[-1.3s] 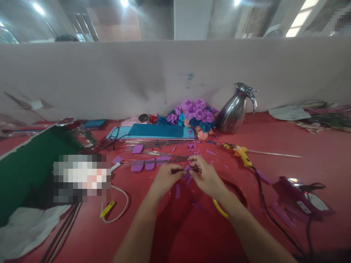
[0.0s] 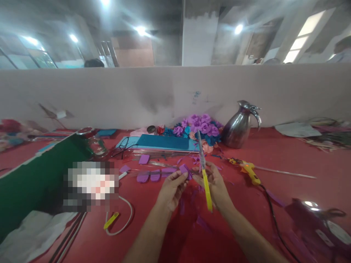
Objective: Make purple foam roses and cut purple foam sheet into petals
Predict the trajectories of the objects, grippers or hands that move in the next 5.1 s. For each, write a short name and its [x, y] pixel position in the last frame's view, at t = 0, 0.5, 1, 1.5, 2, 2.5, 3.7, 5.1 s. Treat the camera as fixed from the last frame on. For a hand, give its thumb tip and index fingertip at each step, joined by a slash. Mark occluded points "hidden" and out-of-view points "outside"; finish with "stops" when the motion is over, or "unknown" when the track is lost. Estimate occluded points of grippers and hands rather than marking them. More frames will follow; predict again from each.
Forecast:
yellow-handled scissors: [204, 170] [206, 173] [204, 190] [204, 192] [205, 193] [208, 194] [207, 191] [208, 196]
left hand: [189, 174]/[183, 175] [194, 177]/[191, 176] [186, 173]/[182, 174] [186, 173]/[184, 171] [186, 173]/[182, 171] [185, 174]/[181, 171] [186, 172]/[186, 169] [186, 173]/[185, 174]
right hand: [195, 175]/[201, 164] [197, 177]/[202, 167] [201, 199]/[201, 177] [201, 200]/[200, 179] [202, 199]/[199, 183] [211, 199]/[201, 182] [203, 197]/[202, 178] [210, 198]/[202, 186]

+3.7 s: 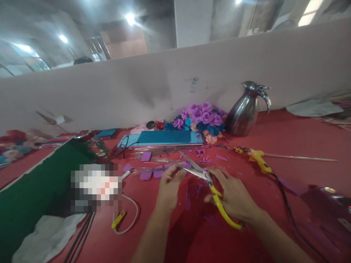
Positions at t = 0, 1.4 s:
right hand: [208, 192]/[206, 173] [216, 192]/[207, 180]

